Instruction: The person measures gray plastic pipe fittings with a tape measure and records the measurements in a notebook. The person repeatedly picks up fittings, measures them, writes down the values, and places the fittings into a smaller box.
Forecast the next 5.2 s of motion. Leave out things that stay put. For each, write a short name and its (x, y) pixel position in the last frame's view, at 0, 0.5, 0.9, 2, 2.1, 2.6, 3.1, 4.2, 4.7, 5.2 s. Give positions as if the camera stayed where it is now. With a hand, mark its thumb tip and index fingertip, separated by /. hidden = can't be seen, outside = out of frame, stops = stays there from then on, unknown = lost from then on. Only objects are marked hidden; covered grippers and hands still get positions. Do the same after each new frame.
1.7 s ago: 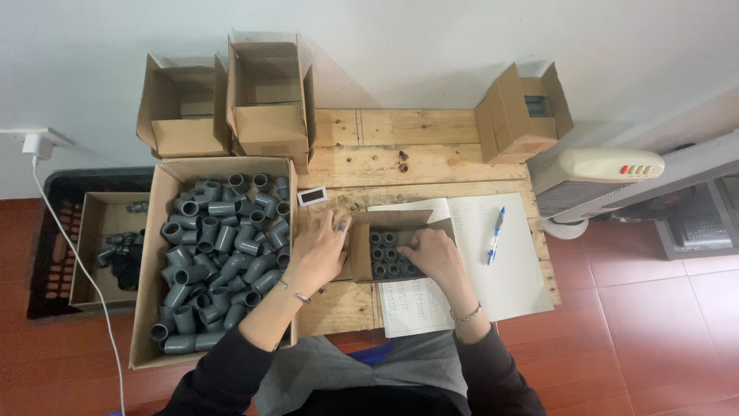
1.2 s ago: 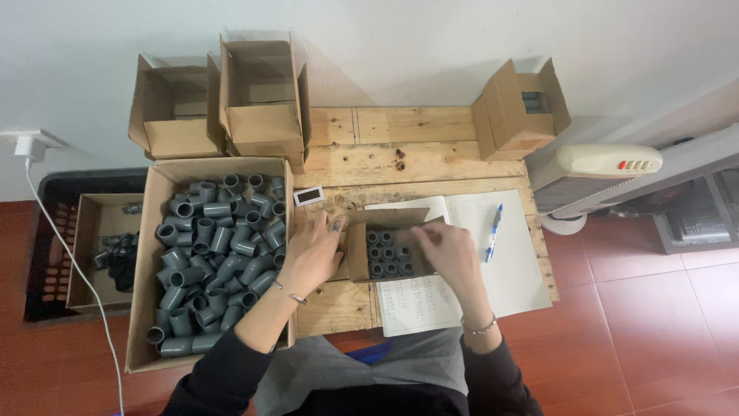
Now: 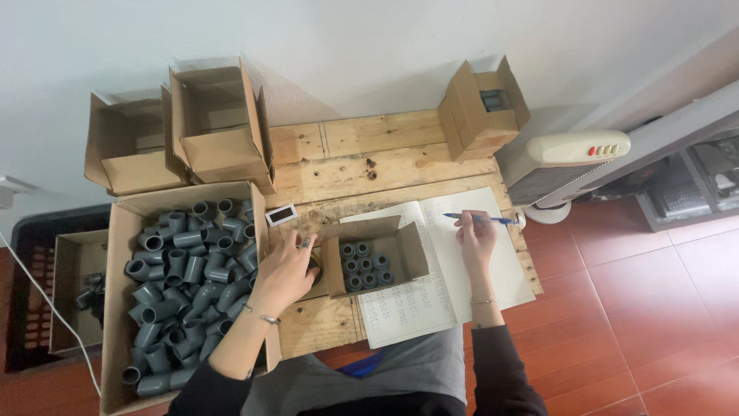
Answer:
blue and white pen: (482, 218) (478, 219) (484, 224) (471, 234) stops
black and yellow tape measure: (312, 266) (312, 266) (312, 266) (312, 266) (312, 266) (312, 266) (312, 266) (312, 263) (325, 262) (334, 272)
gray pipe fitting: (247, 209) (247, 209) (247, 209) (247, 209) (247, 209) (237, 208) (224, 207) (380, 228) stops
left hand: (317, 270)/(313, 241) (317, 271)/(313, 242) (317, 271)/(313, 242) (305, 257)/(308, 250) (288, 238)/(293, 236) (245, 206)/(236, 207) (234, 215)/(218, 221) (310, 277)/(309, 254) (328, 293)/(338, 237) (334, 297)/(348, 250)
right hand: (465, 212)/(462, 213) (463, 210)/(460, 217) (469, 213)/(469, 213) (470, 233)/(460, 223) (456, 234)/(445, 226) (411, 244)/(395, 240) (405, 250)/(390, 244) (372, 240)/(375, 218) (374, 243)/(381, 219) (377, 238)/(388, 218)

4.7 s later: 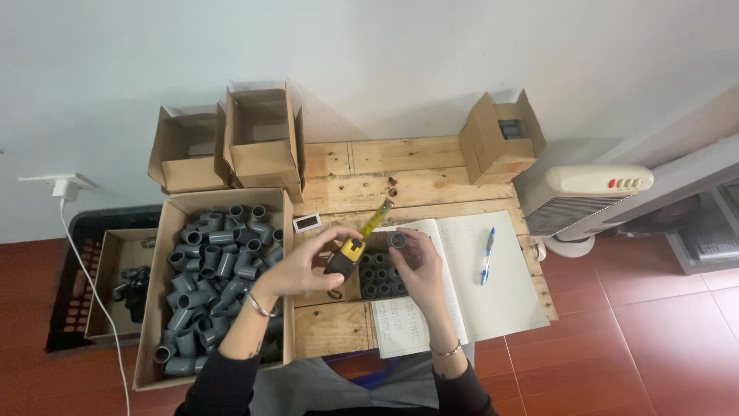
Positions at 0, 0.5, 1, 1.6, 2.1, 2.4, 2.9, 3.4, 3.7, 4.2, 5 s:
black and yellow tape measure: (345, 259) (353, 272) stops
left hand: (346, 287)/(358, 240) (350, 294)/(367, 254) (350, 295)/(367, 255) (350, 297)/(367, 256) (350, 296)/(366, 255) (354, 297)/(370, 250) (355, 301)/(372, 255) (355, 301)/(372, 256) (355, 302)/(370, 258) (354, 298)/(369, 245) (353, 301)/(372, 253)
right hand: (390, 250)/(399, 229) (394, 246)/(405, 228) (393, 246)/(404, 229) (392, 247)/(403, 230) (392, 246)/(403, 230) (392, 243)/(399, 229) (399, 241)/(401, 229) (401, 241)/(402, 229) (401, 241)/(401, 229) (411, 242)/(402, 230) (419, 237)/(397, 228)

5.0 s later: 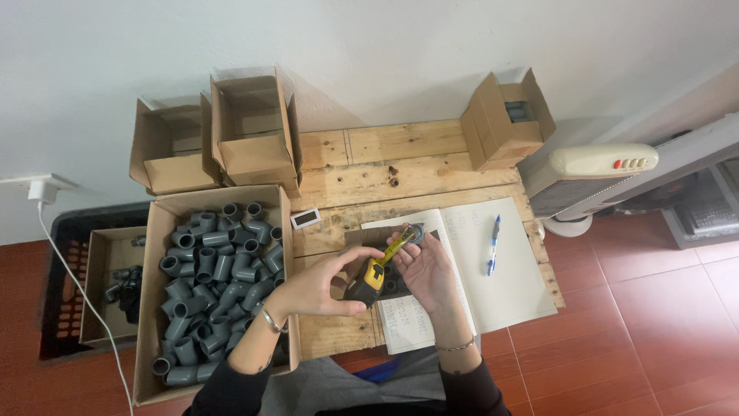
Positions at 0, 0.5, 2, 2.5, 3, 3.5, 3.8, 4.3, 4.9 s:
right hand: (428, 234)/(404, 226) (428, 235)/(403, 226) (408, 243)/(422, 226) (408, 245)/(422, 226) (409, 244)/(421, 227) (409, 240)/(417, 216) (402, 245)/(424, 228) stops

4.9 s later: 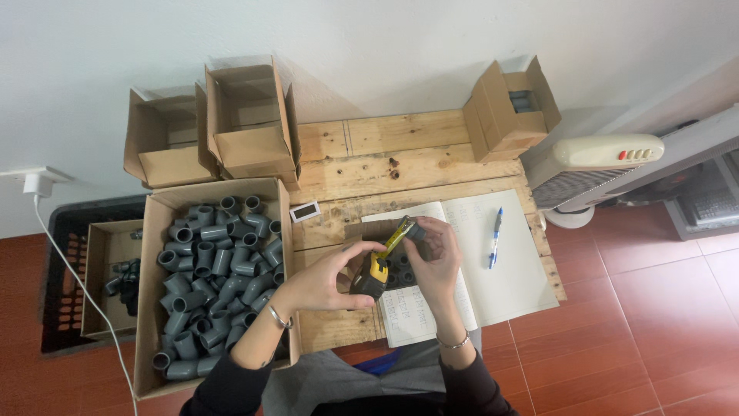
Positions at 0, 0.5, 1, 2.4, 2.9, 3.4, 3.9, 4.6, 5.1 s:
blue and white pen: (495, 238) (495, 238) (495, 238) (495, 238) (495, 238) (498, 237) (512, 219) (502, 222) (500, 244)
black and yellow tape measure: (372, 275) (371, 276) (328, 237) (332, 261) stops
gray pipe fitting: (415, 231) (414, 232) (414, 226) (396, 245) stops
left hand: (375, 307)/(384, 250) (375, 306)/(385, 250) (339, 258)/(330, 218) (333, 258)/(338, 224) (329, 260)/(336, 226) (337, 257)/(347, 221) (337, 261)/(346, 220) stops
right hand: (406, 238)/(420, 223) (405, 238)/(420, 222) (419, 230)/(416, 217) (399, 238)/(407, 240) (429, 227)/(427, 233) (496, 231)/(495, 211) (493, 215)/(488, 210) (484, 219)/(482, 219) (509, 233)/(501, 221)

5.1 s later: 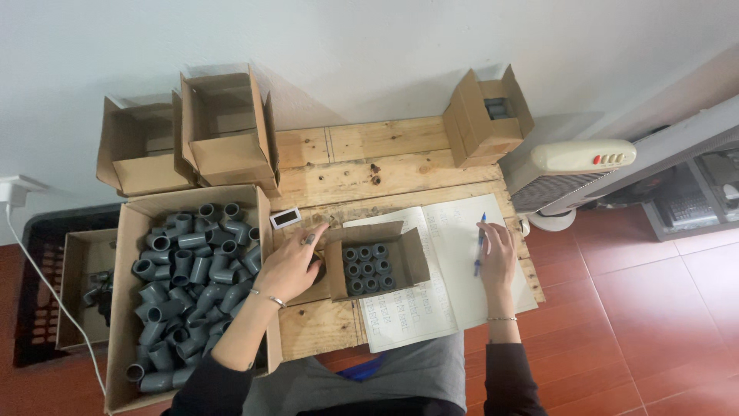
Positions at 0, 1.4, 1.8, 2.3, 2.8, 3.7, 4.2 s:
gray pipe fitting: hidden hidden hidden hidden (202, 325) (363, 244) (379, 224)
left hand: (319, 266)/(326, 224) (218, 256)/(221, 244) (214, 311)/(213, 311) (202, 316)/(207, 313) (212, 323)/(202, 318) (306, 270)/(307, 256) (318, 281)/(312, 248)
right hand: (487, 236)/(478, 224) (422, 248)/(407, 245) (392, 253)/(375, 252) (388, 255)/(371, 255) (406, 249)/(391, 242) (359, 252)/(360, 231) (377, 233)/(383, 214)

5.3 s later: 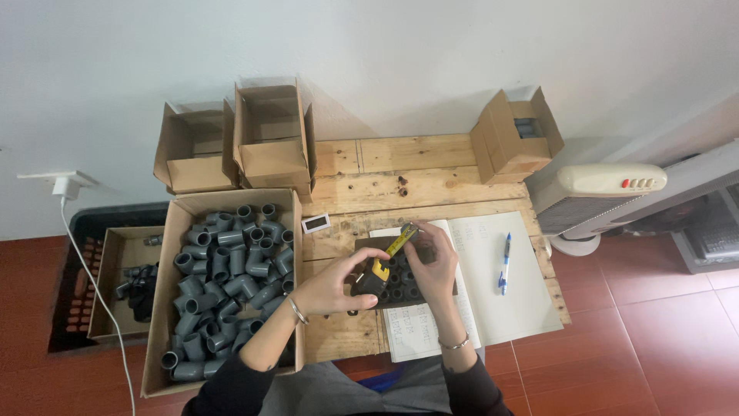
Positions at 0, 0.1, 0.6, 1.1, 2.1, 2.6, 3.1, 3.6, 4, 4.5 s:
left hand: (379, 303)/(388, 258) (379, 304)/(389, 259) (379, 306)/(389, 261) (379, 307)/(388, 262) (379, 308)/(387, 259) (381, 310)/(389, 262) (380, 311)/(388, 263) (378, 311)/(386, 262) (376, 317)/(386, 266) (376, 319)/(388, 266)
right hand: (406, 243)/(417, 225) (406, 243)/(417, 224) (407, 243)/(417, 225) (408, 243)/(417, 225) (408, 240)/(412, 221) (409, 240)/(414, 222) (409, 241)/(413, 223) (414, 240)/(414, 221) (436, 234)/(422, 236) (433, 235)/(423, 241)

